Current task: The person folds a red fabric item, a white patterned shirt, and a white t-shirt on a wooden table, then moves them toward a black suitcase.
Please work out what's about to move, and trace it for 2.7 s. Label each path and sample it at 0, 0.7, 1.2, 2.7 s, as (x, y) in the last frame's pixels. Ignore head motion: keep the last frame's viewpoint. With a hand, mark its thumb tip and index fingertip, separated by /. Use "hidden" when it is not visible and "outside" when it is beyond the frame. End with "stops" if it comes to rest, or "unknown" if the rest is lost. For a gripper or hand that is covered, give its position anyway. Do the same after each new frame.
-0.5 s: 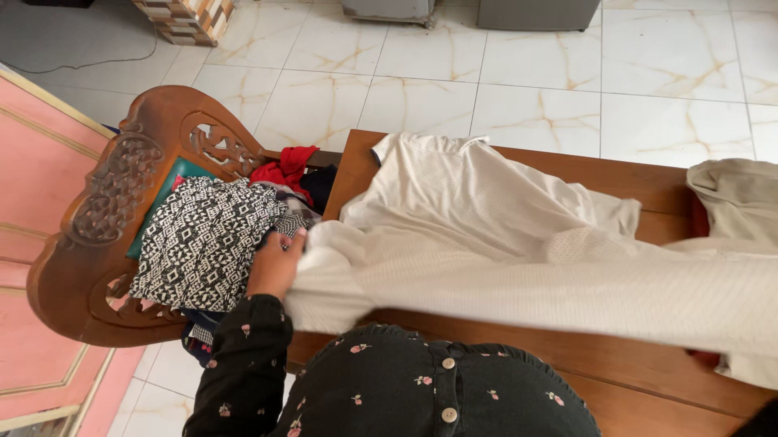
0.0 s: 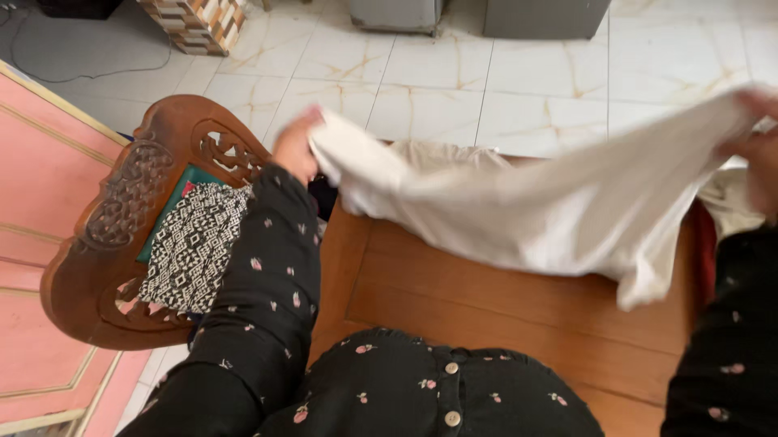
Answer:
white patterned shirt: (535, 212) (515, 212) (513, 255) (516, 214)
left hand: (313, 114)/(317, 111) (313, 240)/(317, 243) (302, 296)/(289, 272) (348, 219)/(369, 198)
right hand: (702, 164)/(699, 138) (719, 324)/(715, 311) (698, 418)/(709, 412) (637, 289)/(614, 259)

